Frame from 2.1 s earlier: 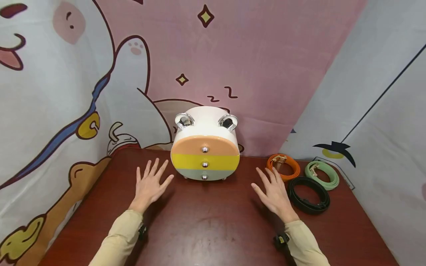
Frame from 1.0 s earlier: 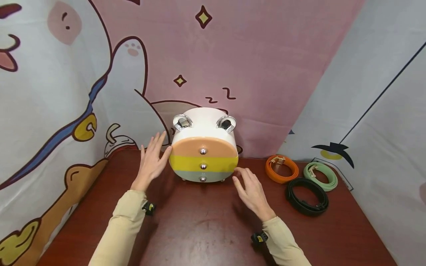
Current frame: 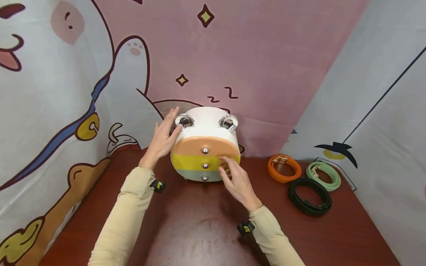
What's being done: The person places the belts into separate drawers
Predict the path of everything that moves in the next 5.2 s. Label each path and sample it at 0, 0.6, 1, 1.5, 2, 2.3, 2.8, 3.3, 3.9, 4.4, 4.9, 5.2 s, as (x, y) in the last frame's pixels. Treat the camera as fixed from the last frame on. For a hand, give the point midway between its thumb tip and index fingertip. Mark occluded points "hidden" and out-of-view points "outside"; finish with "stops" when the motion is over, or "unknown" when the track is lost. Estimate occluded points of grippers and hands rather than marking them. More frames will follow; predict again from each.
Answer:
left hand: (185, 116) (191, 115) (192, 117) (192, 119) (192, 120) (192, 120) (192, 123) stops
right hand: (224, 164) (216, 157) (212, 154) (208, 153) (208, 151) (208, 152) (209, 155) (209, 158) (209, 161) (209, 164) (208, 167) (209, 168)

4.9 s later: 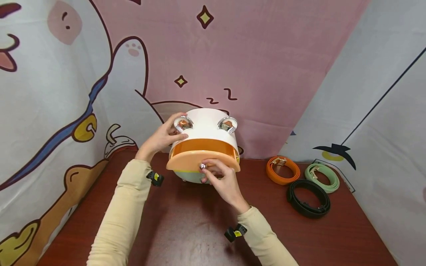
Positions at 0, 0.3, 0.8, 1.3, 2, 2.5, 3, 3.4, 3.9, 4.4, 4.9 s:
right hand: (207, 169) (208, 170) (207, 173) (207, 177) (208, 181) (209, 186) (209, 186) (212, 187) (222, 188) (234, 189) (247, 189)

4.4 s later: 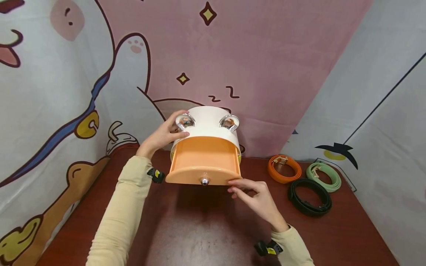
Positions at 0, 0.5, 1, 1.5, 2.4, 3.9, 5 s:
right hand: (236, 188) (249, 187) (264, 183) (274, 184) (297, 189) (326, 192) (331, 195)

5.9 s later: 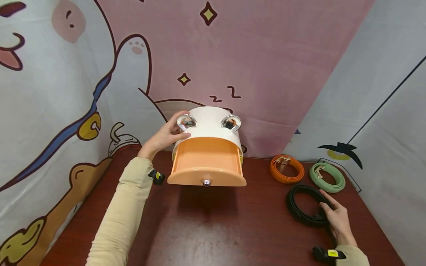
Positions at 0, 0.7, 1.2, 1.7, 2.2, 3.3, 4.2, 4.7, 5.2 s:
coiled black belt: (310, 205) (301, 206) (290, 205) (282, 204) (276, 201) (275, 181) (269, 168) (267, 164) (260, 158)
right hand: (326, 196) (318, 192) (307, 191) (298, 190) (292, 186) (290, 162) (280, 147) (278, 142) (270, 136)

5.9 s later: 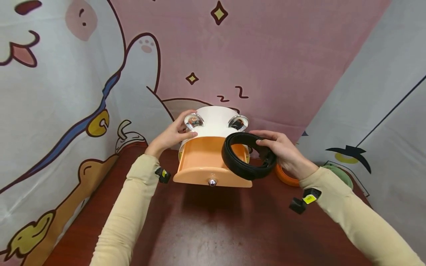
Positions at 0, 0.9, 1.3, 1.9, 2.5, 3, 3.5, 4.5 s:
coiled black belt: (250, 156) (243, 158) (237, 158) (224, 153) (220, 155) stops
right hand: (258, 137) (252, 145) (249, 149) (246, 148) (244, 147) (243, 148) (246, 149) (243, 161)

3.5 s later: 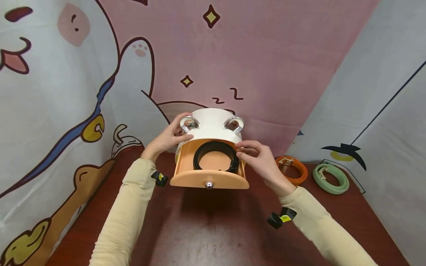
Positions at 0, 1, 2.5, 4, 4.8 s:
right hand: (242, 150) (238, 162) (222, 192) (212, 200) (210, 192)

